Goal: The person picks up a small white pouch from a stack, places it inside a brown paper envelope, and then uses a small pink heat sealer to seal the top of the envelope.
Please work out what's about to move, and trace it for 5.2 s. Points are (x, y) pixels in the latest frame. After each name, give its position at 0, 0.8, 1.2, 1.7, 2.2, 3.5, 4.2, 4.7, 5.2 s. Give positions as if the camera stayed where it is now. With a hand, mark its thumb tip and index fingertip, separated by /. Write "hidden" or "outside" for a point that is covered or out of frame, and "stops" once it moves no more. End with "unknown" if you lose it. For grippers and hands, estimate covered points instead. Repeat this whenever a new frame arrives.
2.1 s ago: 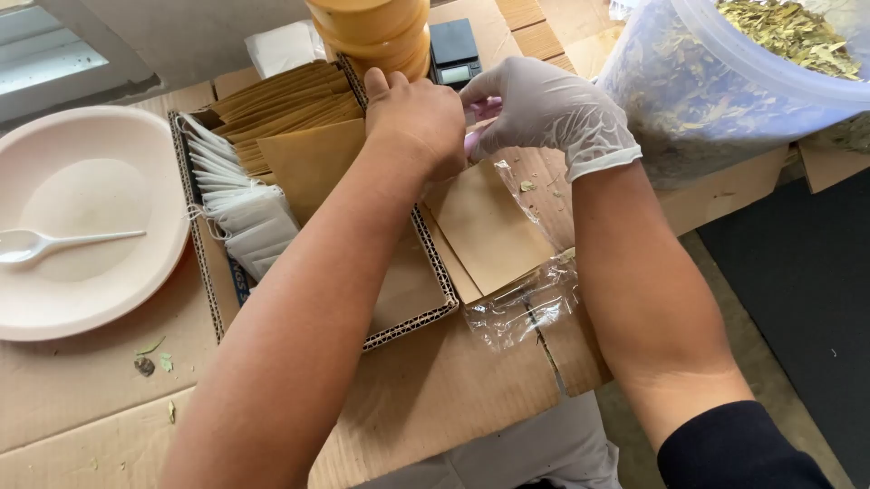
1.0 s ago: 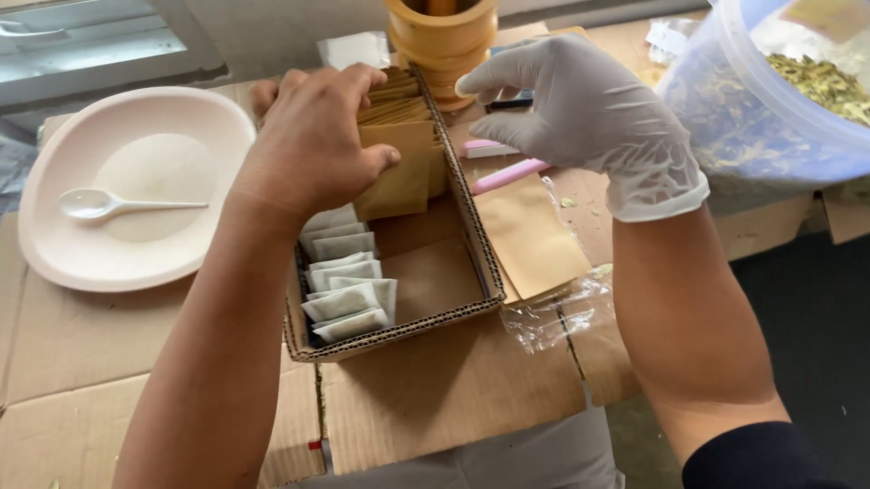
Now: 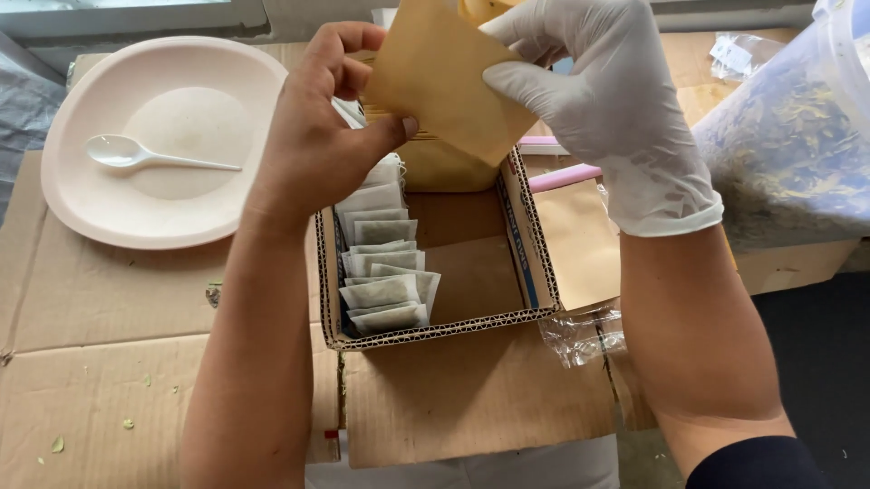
brown paper envelope: (449, 79) (421, 136) (428, 147) (435, 154) (437, 158) (430, 165) stops
left hand: (409, 123)/(385, 49) (383, 102)/(387, 90) (392, 114)/(395, 117) (385, 131)/(390, 137) (394, 144)/(397, 150) (404, 154)/(390, 127) (385, 128)/(371, 116) (370, 186)/(371, 172) (352, 191)/(369, 202)
right hand: (500, 71)/(473, 56) (446, 105)/(420, 93) (450, 124)/(425, 106) (480, 151)/(469, 121) (481, 155)/(492, 103) (476, 153)/(487, 110) (461, 152)/(463, 114) (433, 183)/(429, 155) (429, 229)/(403, 216)

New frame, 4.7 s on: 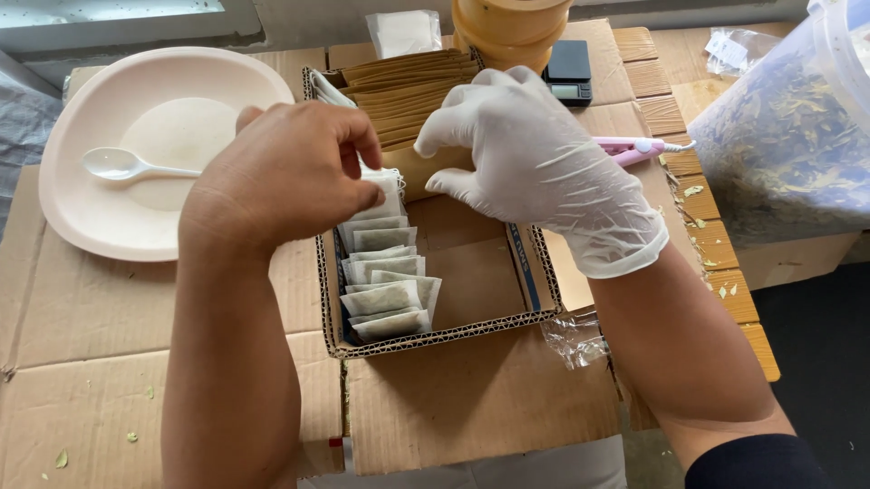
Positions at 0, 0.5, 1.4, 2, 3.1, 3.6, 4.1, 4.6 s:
white tea pouch with string: hidden hidden hidden hidden (477, 140) (464, 162) (446, 173) (437, 183)
left hand: (370, 191)/(370, 177) (351, 197)/(369, 207) (373, 219)/(391, 238) (344, 221)/(363, 228) (432, 216)/(429, 197) (412, 195)/(437, 197) (340, 204)/(355, 226) (378, 190)/(387, 177)
right hand: (433, 187)/(428, 158) (430, 232)/(404, 220) (451, 225)/(428, 230) (448, 225)/(427, 220) (504, 130)/(473, 116) (471, 139)/(427, 108) (439, 163)/(461, 172) (453, 153)/(437, 156)

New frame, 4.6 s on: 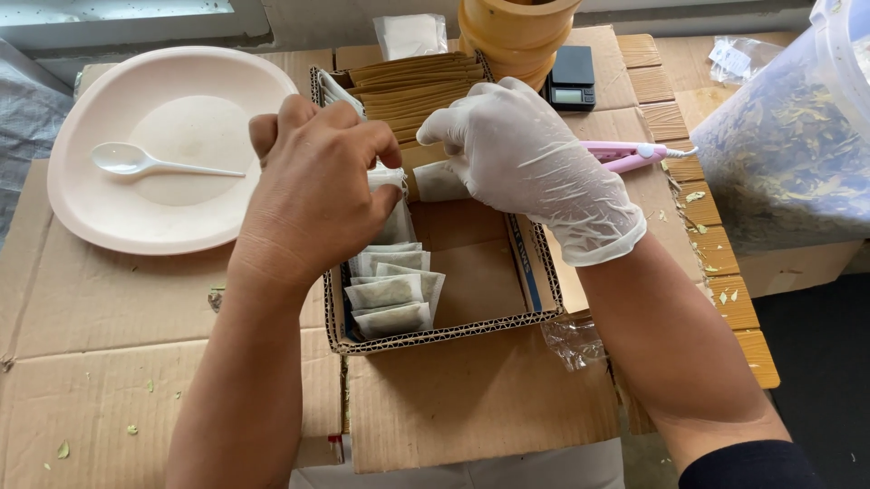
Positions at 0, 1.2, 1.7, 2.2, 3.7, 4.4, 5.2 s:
small pink heat sealer: (618, 155) (618, 155) (618, 155) (636, 161) (646, 114) (488, 153) (497, 92)
left hand: (382, 188)/(391, 176) (456, 172)/(458, 114) (568, 135)/(570, 135) (564, 157)/(561, 166) (595, 150)/(596, 108) (489, 173)/(460, 129) (418, 179)/(402, 159)
right hand: (456, 153)/(441, 156) (495, 141)/(467, 116) (645, 98)/(643, 74) (641, 144)/(638, 156) (628, 101)/(651, 117) (449, 183)/(495, 162) (486, 147)/(500, 83)

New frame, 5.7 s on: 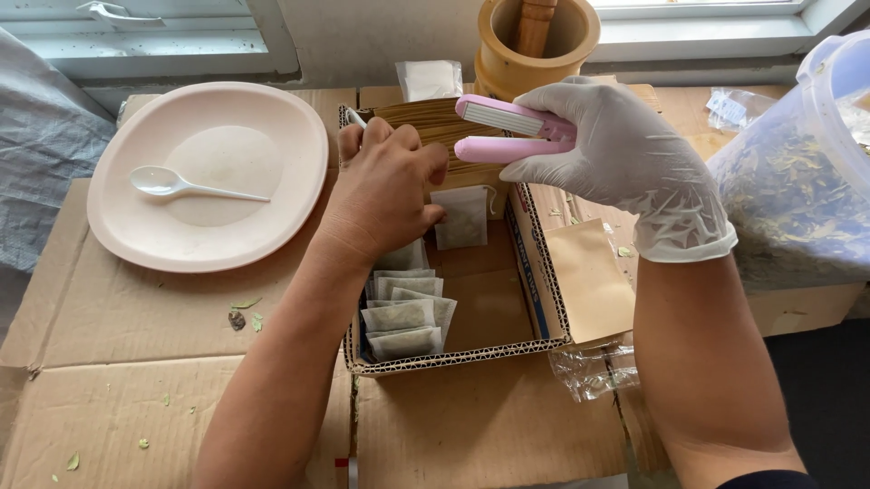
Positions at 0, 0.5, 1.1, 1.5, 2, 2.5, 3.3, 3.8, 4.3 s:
small pink heat sealer: (514, 132) (510, 134) (516, 130) (522, 124) (518, 117) (507, 160) (492, 164) stops
white tea pouch with string: (459, 217) (461, 204) (459, 204) (478, 179) (478, 176) (477, 195) (468, 196) stops
left hand: (439, 213)/(434, 184) (432, 183)/(422, 178) (441, 180)/(426, 184) (449, 175)/(434, 173) (458, 165)/(435, 138) (457, 177)/(402, 161) (447, 182)/(417, 153) (457, 186)/(417, 157) (457, 191)/(420, 156)
right hand: (505, 175)/(529, 144) (498, 176)/(543, 154) (511, 173)/(536, 146) (510, 159)/(552, 146) (531, 145)/(516, 115) (513, 188)/(503, 163) (492, 203)/(490, 156) (491, 198)/(494, 166) (487, 197)/(489, 164)

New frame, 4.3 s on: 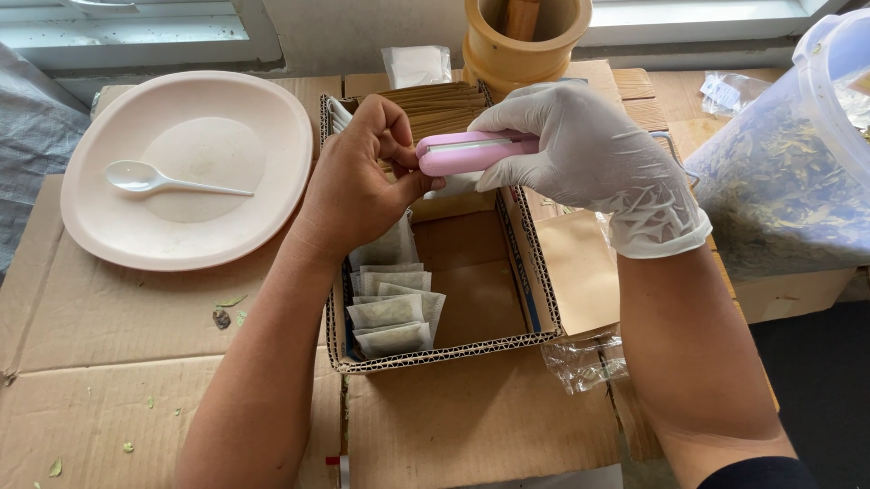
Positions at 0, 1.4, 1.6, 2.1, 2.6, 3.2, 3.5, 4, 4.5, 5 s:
left hand: (444, 182)/(404, 147) (443, 167)/(414, 168) (445, 169)/(413, 170) stops
right hand: (474, 189)/(477, 154) (472, 145)/(483, 155) stops

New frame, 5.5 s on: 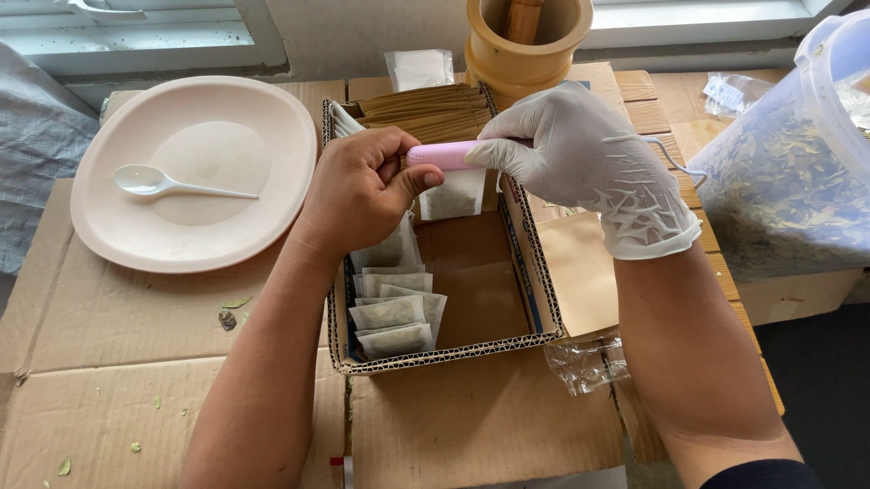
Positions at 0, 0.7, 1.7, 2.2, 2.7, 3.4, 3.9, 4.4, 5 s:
left hand: (443, 171)/(417, 176) (446, 167)/(399, 185) (446, 169)/(399, 186) (447, 166)/(403, 182) (447, 168)/(400, 183) (446, 168)/(403, 182) (446, 168)/(405, 182) (447, 168)/(407, 182) (447, 168)/(398, 182)

